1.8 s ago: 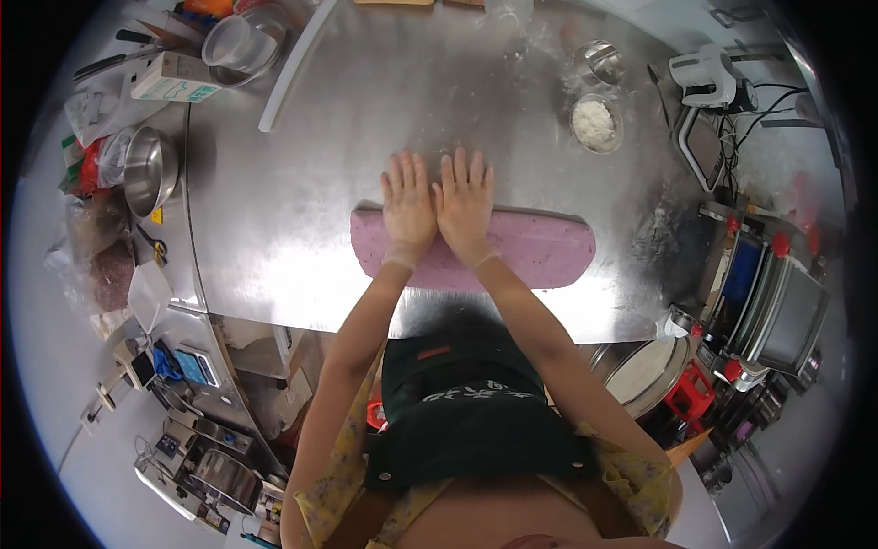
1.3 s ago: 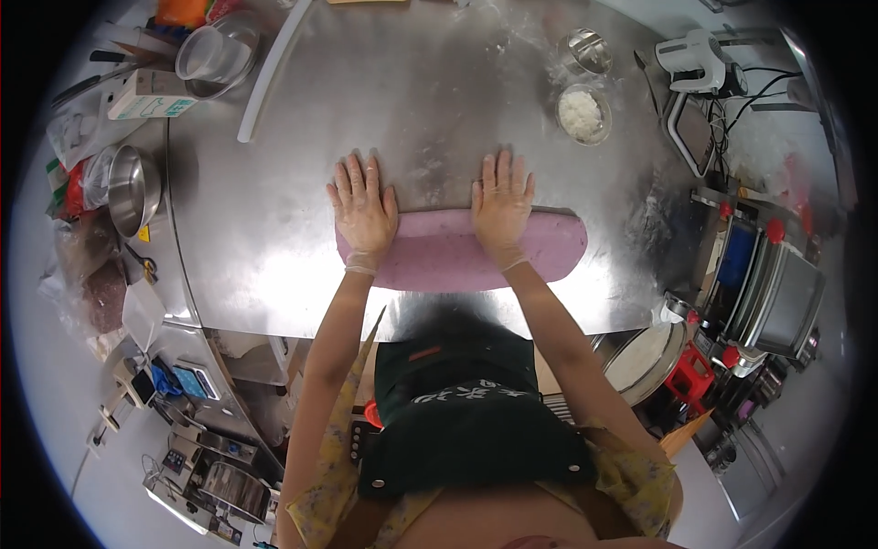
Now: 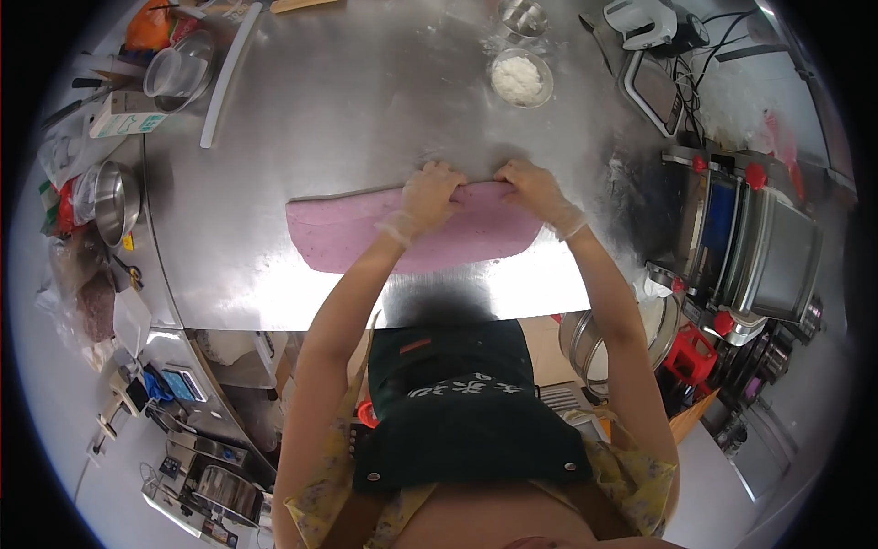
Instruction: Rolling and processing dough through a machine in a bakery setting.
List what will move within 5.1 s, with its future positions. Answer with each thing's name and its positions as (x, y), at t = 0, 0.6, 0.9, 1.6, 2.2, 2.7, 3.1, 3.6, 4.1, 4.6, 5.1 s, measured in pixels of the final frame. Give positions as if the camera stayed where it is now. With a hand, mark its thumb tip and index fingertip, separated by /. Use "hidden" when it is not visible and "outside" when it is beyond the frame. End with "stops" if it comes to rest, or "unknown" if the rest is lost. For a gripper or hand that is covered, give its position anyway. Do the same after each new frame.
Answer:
purple dough: (418, 228) (411, 236) (410, 241) (405, 241) (414, 239) (414, 241) (417, 242) (417, 256) (415, 256) (407, 263) (415, 260)
left hand: (458, 202)/(465, 182) (359, 198)/(354, 167) (332, 246)/(347, 222) (356, 202)/(339, 173) (445, 195)/(429, 169) (503, 202)/(493, 174) (449, 211)/(445, 168) (451, 286)/(468, 257) (354, 271)/(363, 242) (356, 243)/(347, 221) (454, 243)/(445, 245)
right hand: (507, 197)/(502, 184) (426, 225)/(421, 195) (377, 246)/(362, 216) (368, 202)/(375, 177) (457, 190)/(467, 166) (506, 184)/(507, 176) (485, 220)/(477, 186) (496, 270)/(486, 254) (385, 267)/(370, 243) (359, 245)/(368, 244) (459, 233)/(465, 233)

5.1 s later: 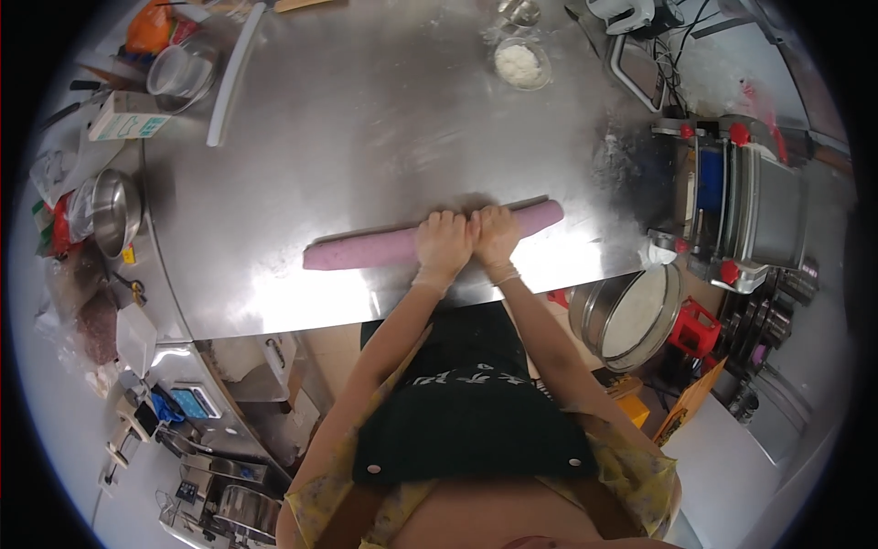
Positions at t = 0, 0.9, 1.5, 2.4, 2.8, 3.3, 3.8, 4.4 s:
purple dough: (436, 240) (435, 233) (439, 253) (388, 226) (361, 209) (363, 217) stops
blue cloth: (163, 404) (163, 404) (163, 404) (163, 404) (163, 404) (163, 404) (172, 392) (166, 363)
left hand: (469, 224)/(461, 227) (470, 228)/(461, 190) (436, 267)/(428, 222) (338, 261)/(324, 219) (236, 293)/(213, 292) (228, 414)/(223, 418) (179, 400)/(178, 397) (182, 378)/(170, 358)
right hand: (473, 214)/(478, 214) (478, 231)/(475, 203) (448, 270)/(453, 233) (465, 239)/(455, 204) (461, 215)/(462, 178) (425, 208)/(419, 178) (377, 296)/(368, 278) (236, 338)/(233, 304)

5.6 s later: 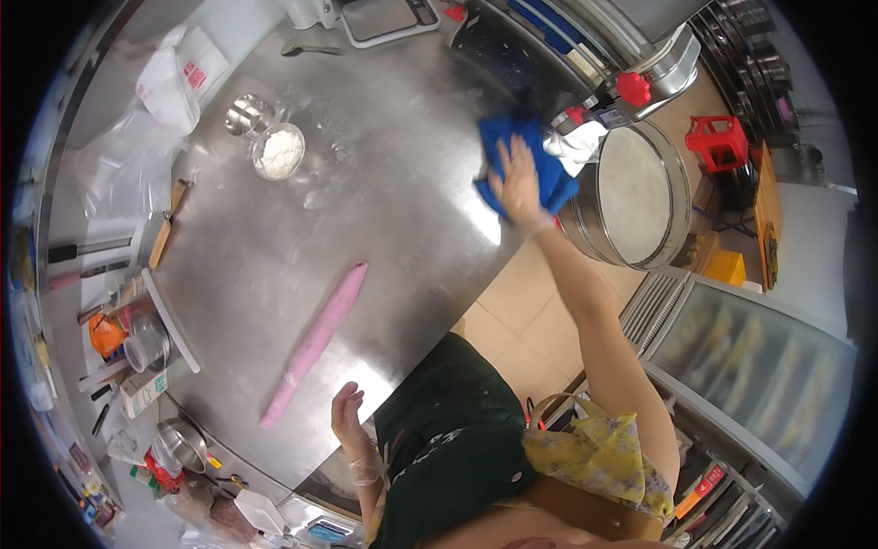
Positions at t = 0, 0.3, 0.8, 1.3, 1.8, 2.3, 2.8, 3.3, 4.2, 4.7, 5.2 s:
blue cloth: (524, 167) (531, 153) (485, 120) (473, 112) (459, 134) (509, 161) (463, 173) (542, 239) (417, 350) (326, 514) (308, 542)
left hand: (351, 400)/(352, 387) (353, 394)/(354, 380) (352, 396)/(352, 382) (349, 407)/(350, 393) (352, 416)/(352, 403) (356, 411)/(356, 398) (347, 420)/(346, 407) (357, 405)/(358, 392) (383, 388)/(399, 367) (316, 527)/(314, 522) (271, 490)/(261, 505)
right hand: (491, 175)/(503, 144) (491, 145)/(518, 120) (440, 117)/(460, 88) (434, 127)/(434, 93) (435, 156)/(426, 123) (489, 138)/(508, 121) (440, 152)/(440, 126) (551, 227)/(556, 208) (411, 328)/(407, 321) (316, 439)/(315, 430) (339, 377)/(340, 363)

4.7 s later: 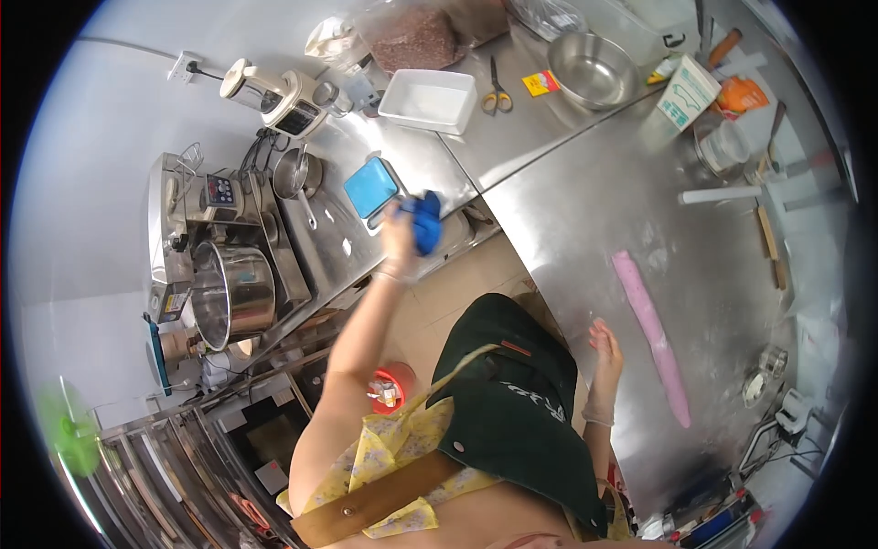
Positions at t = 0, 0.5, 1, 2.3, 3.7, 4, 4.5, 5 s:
purple dough: (656, 338) (656, 338) (628, 354) (631, 352) (666, 340) (653, 334) (641, 339) (652, 343)
blue cloth: (423, 221) (345, 140) stops
left hand: (410, 200)/(415, 197) (475, 148)/(453, 118) (627, 350)/(640, 332) (614, 305)/(627, 273) (618, 271)/(648, 259) (634, 287)/(662, 258) (653, 360)/(677, 330) (667, 330)/(686, 300)
right hand: (603, 335)/(598, 322) (629, 367)/(630, 362) (626, 350)/(644, 344) (655, 379)/(671, 377) (673, 422)/(697, 411) (672, 392)/(695, 387) (667, 376)/(686, 376) (693, 382)/(709, 382)

